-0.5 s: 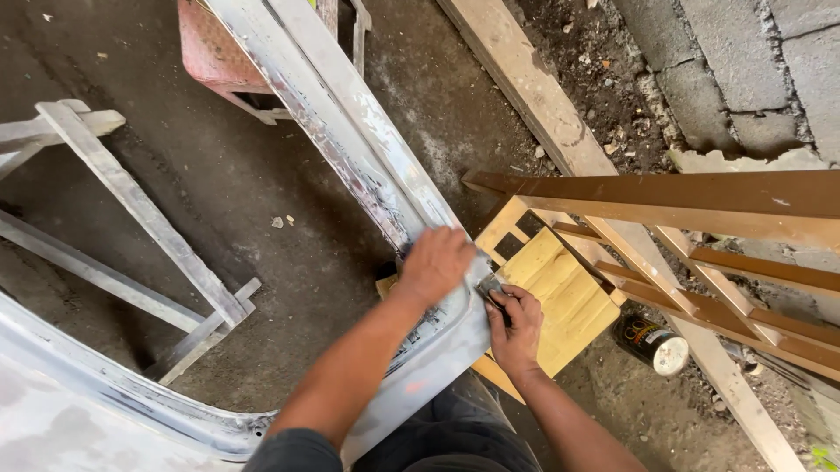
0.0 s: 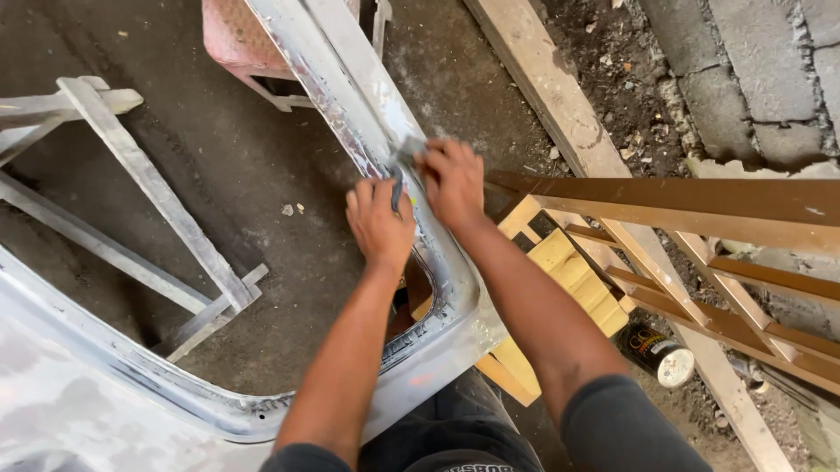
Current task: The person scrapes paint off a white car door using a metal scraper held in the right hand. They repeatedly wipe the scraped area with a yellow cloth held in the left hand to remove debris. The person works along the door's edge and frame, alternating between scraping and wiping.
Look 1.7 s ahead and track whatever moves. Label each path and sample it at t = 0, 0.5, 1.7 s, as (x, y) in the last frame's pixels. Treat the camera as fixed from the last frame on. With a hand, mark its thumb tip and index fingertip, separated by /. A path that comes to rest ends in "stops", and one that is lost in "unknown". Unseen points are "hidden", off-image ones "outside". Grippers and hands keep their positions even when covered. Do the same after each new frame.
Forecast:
small metal scraper: (413, 151) (450, 218) (497, 286)
left hand: (404, 189)/(397, 186) (398, 202)/(389, 196) (453, 276)/(447, 268)
right hand: (421, 168)/(420, 160) (455, 235)/(446, 223) (504, 303)/(498, 289)

